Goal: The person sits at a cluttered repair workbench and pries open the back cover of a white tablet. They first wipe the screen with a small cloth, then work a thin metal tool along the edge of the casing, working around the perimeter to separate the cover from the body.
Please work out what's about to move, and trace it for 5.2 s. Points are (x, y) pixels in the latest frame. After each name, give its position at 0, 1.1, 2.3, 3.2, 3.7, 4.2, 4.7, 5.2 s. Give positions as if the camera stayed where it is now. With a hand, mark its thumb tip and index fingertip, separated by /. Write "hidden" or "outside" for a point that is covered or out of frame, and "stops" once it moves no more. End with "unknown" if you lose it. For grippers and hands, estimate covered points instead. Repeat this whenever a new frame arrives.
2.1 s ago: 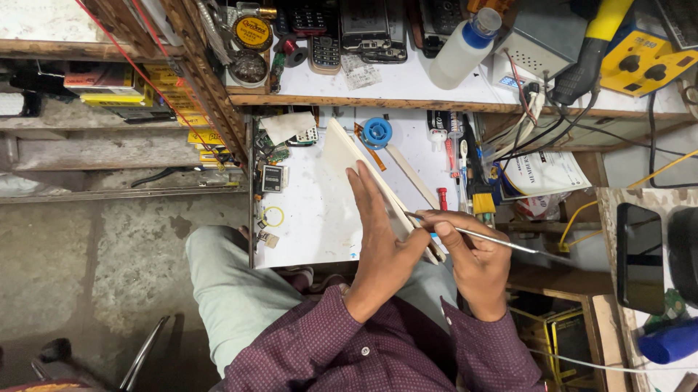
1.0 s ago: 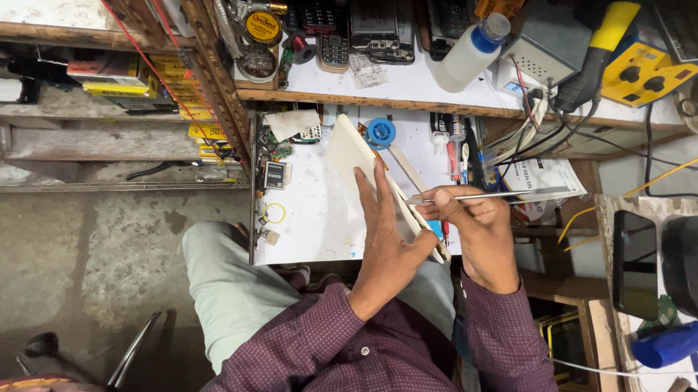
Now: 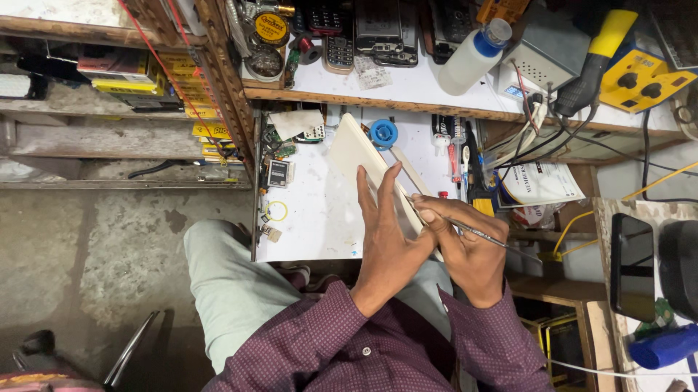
thin metal pry tool: (476, 231) (468, 217) (471, 176) (463, 140) (454, 165) (443, 157) (471, 136) (446, 129)
left hand: (438, 224)/(394, 162) (436, 229)/(371, 163) (413, 201)/(358, 140) (416, 203)/(358, 137) (413, 201)/(361, 132) (414, 199)/(360, 131) (412, 198)/(354, 131) (410, 180)/(349, 116)
right hand: (425, 211)/(422, 198) (421, 193)/(417, 182) (420, 171)/(410, 169) (421, 147)/(413, 152) (406, 162)/(401, 158) (402, 153)/(396, 152) (419, 133)/(410, 134) (404, 132)/(395, 135)

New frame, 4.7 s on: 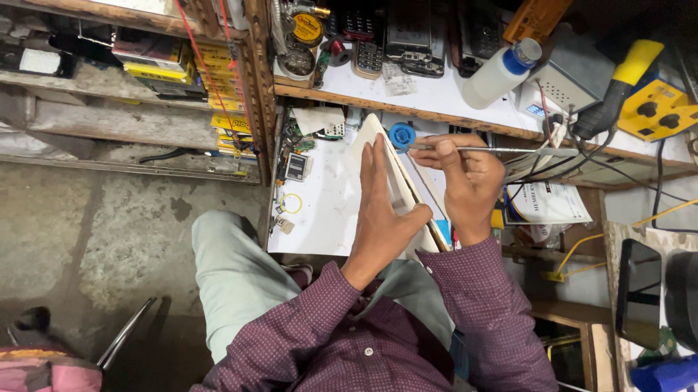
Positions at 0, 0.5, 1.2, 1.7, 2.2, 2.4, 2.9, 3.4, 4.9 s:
thin metal pry tool: (491, 150) (466, 142) (440, 150) (468, 104) (440, 110) (452, 85) (492, 172) (461, 268) (471, 269)
left hand: (425, 207)/(374, 136) (424, 189)/(370, 121) (430, 180)/(370, 113) (422, 183)/(368, 110) (426, 179)/(371, 111) (419, 179)/(368, 110) (413, 171)/(369, 107) (411, 171)/(365, 108) (427, 216)/(389, 124)
right hand: (439, 143)/(429, 144) (424, 141)/(414, 143) (401, 146)/(397, 134) (419, 115)/(411, 122) (400, 117)/(401, 121) (414, 94)/(406, 108) (471, 165)/(457, 162) (454, 259)/(448, 242) (457, 260)/(453, 243)

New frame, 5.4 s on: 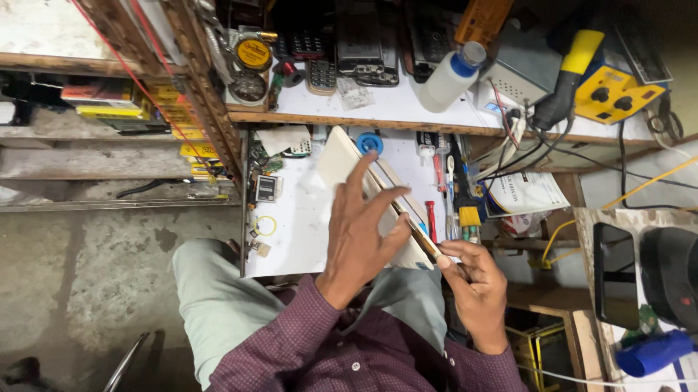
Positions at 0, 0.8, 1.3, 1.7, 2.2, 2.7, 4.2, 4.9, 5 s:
thin metal pry tool: (460, 267) (545, 236) (443, 141) (434, 140) (413, 150) (420, 104) (411, 101) (401, 85) (388, 96)
left hand: (405, 222)/(401, 187) (406, 219)/(412, 209) (413, 223)/(415, 215) (415, 223)/(412, 217) (418, 219)/(412, 214) (416, 220)/(416, 219) (413, 217)/(412, 211) stops
right hand: (443, 261)/(448, 243) (529, 211)/(491, 217) (391, 146)/(390, 140) (381, 146)/(381, 145) (374, 159)/(368, 152) (373, 130)/(373, 134) (361, 131)/(364, 131) (353, 115)/(354, 117) (348, 122)/(352, 123)

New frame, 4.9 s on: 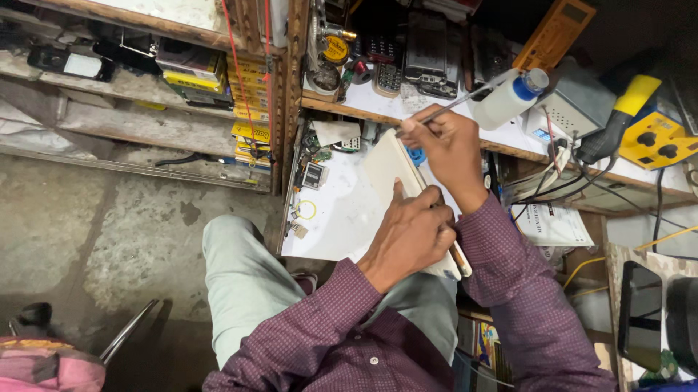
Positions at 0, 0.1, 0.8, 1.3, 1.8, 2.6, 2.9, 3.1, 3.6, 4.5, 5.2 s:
white tablet: (414, 198) (416, 198) (416, 204) (410, 208) (404, 199) (429, 213) (431, 203) (428, 203) (428, 199) (418, 180) (422, 184)
thin metal pry tool: (458, 101) (444, 109) (475, 122) (482, 330) (442, 315) (496, 247) (480, 213) (468, 196) (478, 186) (544, 268) (551, 270)
left hand: (446, 230)/(441, 229) (448, 229)/(443, 225) (448, 234)/(447, 235) (443, 233)/(446, 228) (425, 211)/(430, 210) (373, 170)/(379, 168) (375, 169)/(369, 162) (433, 221)/(420, 197) (454, 230)/(441, 190) (456, 227)/(447, 187) (458, 229)/(449, 192)
right hand: (408, 122)/(406, 124) (402, 128)/(404, 130) (441, 124)/(439, 127) (463, 286)/(457, 276) (436, 270)/(438, 265) (445, 205)/(445, 198) (430, 181)/(431, 179) (421, 172)/(420, 171) (425, 166)/(425, 172) (521, 233)/(496, 208) (485, 224)/(493, 218)

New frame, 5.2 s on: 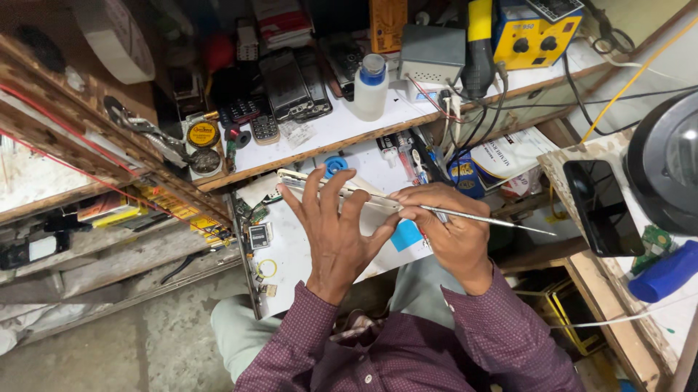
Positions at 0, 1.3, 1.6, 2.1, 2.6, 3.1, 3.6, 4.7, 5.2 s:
white tablet: (340, 198) (346, 197) (345, 200) (324, 202) (337, 232) (352, 231) (365, 229) (358, 230) (356, 232)
thin metal pry tool: (478, 218) (478, 180) (452, 242) (385, 264) (408, 292) (407, 242) (421, 226) (365, 176) (371, 155)
left hand: (397, 218)/(363, 194) (399, 218)/(370, 200) (391, 216)/(363, 202) (372, 202)/(342, 192) (297, 193)/(275, 196) (300, 189)/(289, 202) (313, 188)/(301, 201) (312, 189)/(301, 202) (313, 191)/(297, 194)
right hand: (404, 207)/(407, 198) (445, 183)/(434, 185) (427, 226)/(411, 216) (358, 246)/(362, 234) (381, 261)/(385, 243) (386, 238)/(390, 224) (369, 205)/(359, 188) (337, 188)/(338, 196) (341, 175)/(342, 183)

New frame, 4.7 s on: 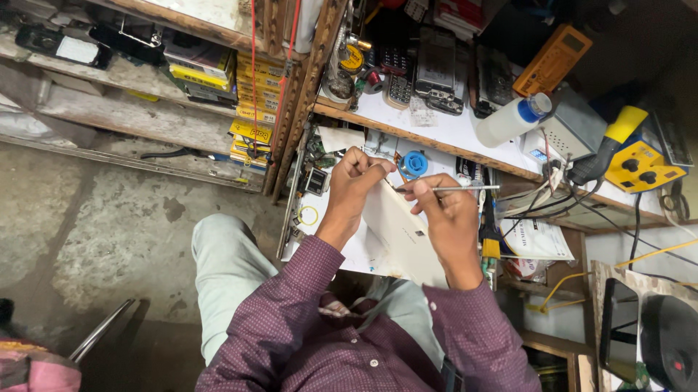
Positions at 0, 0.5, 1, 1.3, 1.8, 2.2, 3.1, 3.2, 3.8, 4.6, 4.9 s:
thin metal pry tool: (449, 188) (461, 173) (462, 177) (461, 185) (482, 228) (481, 188) (480, 200) (480, 219) (486, 222) (465, 260) (476, 245)
left hand: (382, 167)/(364, 173) (386, 171)/(368, 164) (384, 180)/(373, 169) (383, 179)/(377, 171) (385, 177)/(380, 168) (385, 175)/(382, 167) (403, 204)/(398, 194) (404, 204)/(398, 195) (405, 205)/(404, 196) (408, 203)/(405, 194) (411, 202)/(406, 193)
right hand: (419, 183)/(410, 190) (423, 174)/(416, 180) (420, 177)/(413, 182) (427, 182)/(419, 187) (435, 210)/(429, 212) (446, 191)/(438, 196) (441, 197)/(432, 201) (440, 208)/(432, 210) (449, 213)/(441, 216) (438, 229)/(435, 225) (447, 228)/(443, 223)

